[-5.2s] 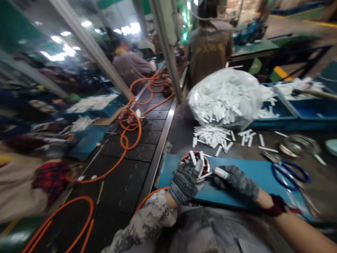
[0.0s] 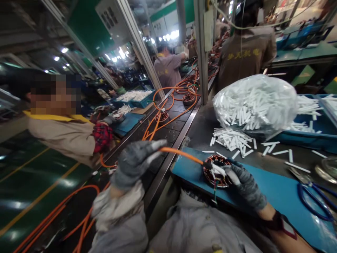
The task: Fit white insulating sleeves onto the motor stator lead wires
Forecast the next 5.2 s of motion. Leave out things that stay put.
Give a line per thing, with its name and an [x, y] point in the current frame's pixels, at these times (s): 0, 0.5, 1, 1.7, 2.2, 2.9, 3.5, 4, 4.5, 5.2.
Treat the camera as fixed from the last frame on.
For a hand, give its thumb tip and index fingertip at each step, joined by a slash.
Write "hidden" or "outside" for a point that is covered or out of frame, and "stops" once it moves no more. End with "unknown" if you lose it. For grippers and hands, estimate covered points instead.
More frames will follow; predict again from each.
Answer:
copper-wound stator with orange cable: [217, 171] [219, 168] [220, 170] [220, 169] [218, 170] [224, 170] [221, 169] [224, 168] [224, 166] [224, 170]
left hand: [157, 152]/[165, 144] [217, 159]/[227, 155] [229, 166]/[218, 161] [220, 157]/[218, 158] [225, 167]/[221, 163] [234, 159]/[231, 153] [222, 158]/[228, 155] [225, 164]/[229, 157] [225, 165]/[232, 154] [235, 173]/[235, 164]
right hand: [227, 172]/[220, 169] [249, 172]/[245, 164] [237, 165]/[230, 164] [225, 166]/[223, 168] [226, 168]/[223, 166] [242, 175]/[235, 166] [232, 172]/[225, 164] [229, 168]/[221, 163] [225, 168]/[221, 165] [239, 173]/[238, 169]

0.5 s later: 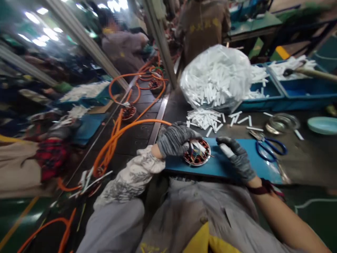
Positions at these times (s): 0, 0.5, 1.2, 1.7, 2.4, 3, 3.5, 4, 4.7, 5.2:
left hand: [193, 143]/[202, 137] [205, 146]/[196, 144] [196, 140]/[195, 142] [202, 149]/[198, 145] [208, 139]/[205, 134] [198, 141]/[203, 137] [199, 146]/[203, 139] [200, 148]/[206, 134] [211, 151]/[210, 143] [183, 156]/[190, 141]
right hand: [221, 147]/[218, 141] [212, 144]/[206, 144] [201, 147]/[201, 150] [202, 149]/[201, 147] [216, 151]/[210, 145] [208, 151]/[201, 146] [205, 148]/[198, 146] [202, 150]/[199, 148] [214, 150]/[213, 147] unknown

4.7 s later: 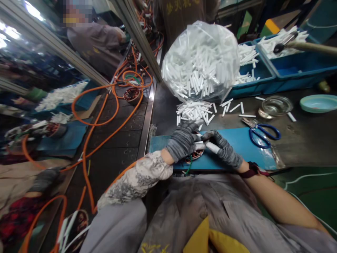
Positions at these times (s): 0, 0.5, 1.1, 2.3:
copper-wound stator with orange cable: [193, 147] [185, 142] [179, 145] [175, 142]
left hand: [203, 146]/[201, 137] [174, 154]/[180, 137] [189, 159]/[185, 141] [187, 155]/[183, 140]

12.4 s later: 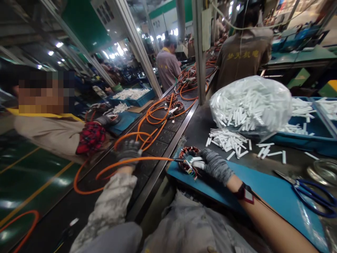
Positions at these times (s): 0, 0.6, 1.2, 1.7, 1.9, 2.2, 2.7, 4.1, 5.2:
copper-wound stator with orange cable: [190, 160] [196, 165] [199, 165] [198, 164] [198, 163] [199, 164] [198, 166] [200, 165] [199, 161]
right hand: [192, 162]/[196, 158] [200, 166]/[203, 168] [215, 172]/[209, 160] [200, 159]/[201, 163] [202, 164]/[200, 163] [202, 164]/[200, 161] [212, 177]/[204, 167] [206, 165]/[202, 160] [232, 161]/[230, 157]

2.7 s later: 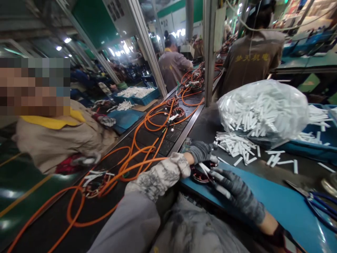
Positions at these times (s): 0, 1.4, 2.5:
left hand: [215, 162]/[215, 151] [212, 169]/[216, 164] [211, 179]/[213, 160]
right hand: [219, 183]/[211, 173] [212, 170]/[207, 165] [241, 168]/[239, 164]

